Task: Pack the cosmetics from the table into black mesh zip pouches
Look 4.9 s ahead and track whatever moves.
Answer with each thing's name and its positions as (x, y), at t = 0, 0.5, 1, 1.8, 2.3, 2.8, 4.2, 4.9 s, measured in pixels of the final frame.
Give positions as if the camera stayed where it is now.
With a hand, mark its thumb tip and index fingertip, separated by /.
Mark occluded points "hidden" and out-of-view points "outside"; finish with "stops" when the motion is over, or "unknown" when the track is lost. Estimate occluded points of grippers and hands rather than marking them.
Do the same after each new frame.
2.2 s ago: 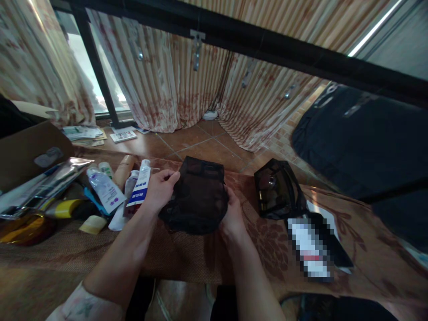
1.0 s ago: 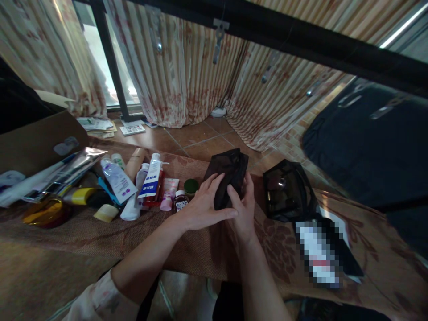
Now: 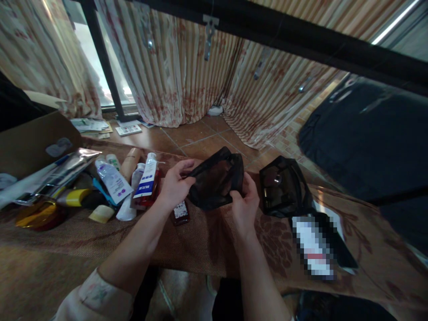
black mesh zip pouch: (215, 181) (220, 201) (217, 211) (212, 205) (211, 208) stops
left hand: (194, 178)/(196, 163) (204, 185)/(208, 166) (207, 195)/(220, 179) (191, 186)/(204, 176) (203, 186)/(211, 177) stops
right hand: (234, 192)/(241, 172) (236, 195)/(233, 174) (228, 190)/(232, 176) (243, 196)/(239, 182) (232, 190)/(230, 180) (230, 189)/(228, 181) (228, 190)/(224, 184) (227, 190)/(222, 184)

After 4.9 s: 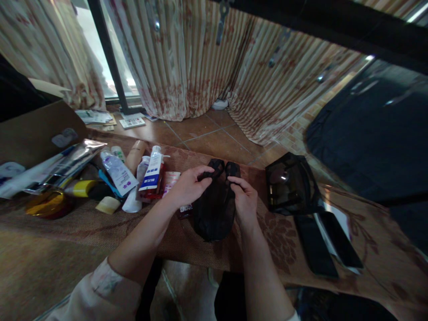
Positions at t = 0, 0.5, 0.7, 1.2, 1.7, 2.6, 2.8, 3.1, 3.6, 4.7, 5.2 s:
left hand: (210, 180)/(216, 172) (210, 180)/(216, 173) (210, 180)/(216, 173) (210, 180)/(216, 173) (211, 180)/(217, 173) (215, 190)/(223, 175) (221, 204)/(227, 177) (199, 177)/(204, 167) (187, 203)/(193, 186) (187, 219)/(191, 177) (184, 224)/(196, 182)

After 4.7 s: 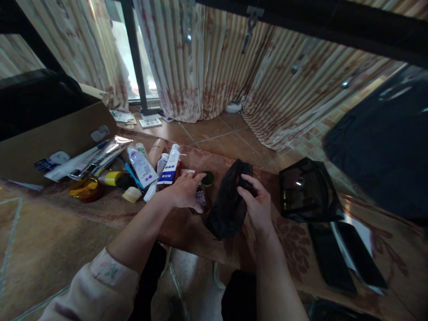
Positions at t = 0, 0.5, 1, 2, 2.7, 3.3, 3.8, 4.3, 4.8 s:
black mesh zip pouch: (229, 202) (229, 201) (228, 201) (226, 206) (224, 201) (225, 199) (226, 205) (224, 206) (225, 209)
small dark red bottle with white cap: (200, 197) (199, 200) (198, 161) (238, 175) (225, 177) (229, 198) (226, 203) (230, 196) (224, 196)
left hand: (200, 214)/(206, 175) (198, 218)/(210, 180) (192, 156)/(203, 143) (232, 177)/(233, 154) (224, 177)/(226, 163) (220, 181)/(230, 166) (210, 184)/(226, 174) (211, 183)/(227, 172) (212, 184)/(229, 173)
right hand: (240, 189)/(241, 176) (239, 188)/(240, 176) (238, 187)/(239, 176) (233, 183)/(234, 173) (244, 188)/(241, 177) (241, 185)/(244, 178) (230, 214)/(227, 193) (234, 193)/(236, 181) (223, 204)/(230, 185)

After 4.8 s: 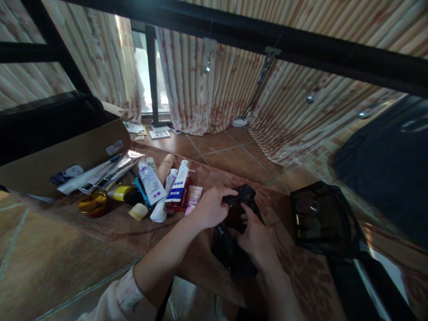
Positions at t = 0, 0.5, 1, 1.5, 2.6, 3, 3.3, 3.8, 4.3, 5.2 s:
black mesh zip pouch: (234, 234) (233, 236) (232, 236) (234, 238) (232, 240) (241, 236) (240, 243) (243, 234) (244, 227) (244, 224)
small dark red bottle with white cap: (233, 218) (232, 218) (232, 217) (247, 212) (233, 211) (237, 210) (246, 216) (246, 216) (247, 213) (242, 207)
left hand: (221, 205)/(240, 194) (223, 205)/(236, 194) (223, 206)/(238, 195) (223, 206)/(239, 195) (226, 204)/(240, 195) (228, 206)/(244, 197) (235, 211)/(252, 201) (235, 210)/(252, 201) (232, 204)/(250, 194) (235, 218)/(256, 198)
right hand: (232, 227)/(239, 206) (233, 227)/(222, 213) (232, 217)/(229, 204) (247, 208)/(247, 201) (236, 233)/(242, 204) (258, 225)/(262, 208) (242, 226)/(262, 202) (260, 221)/(274, 204) (267, 213)/(281, 198) (260, 233)/(254, 212)

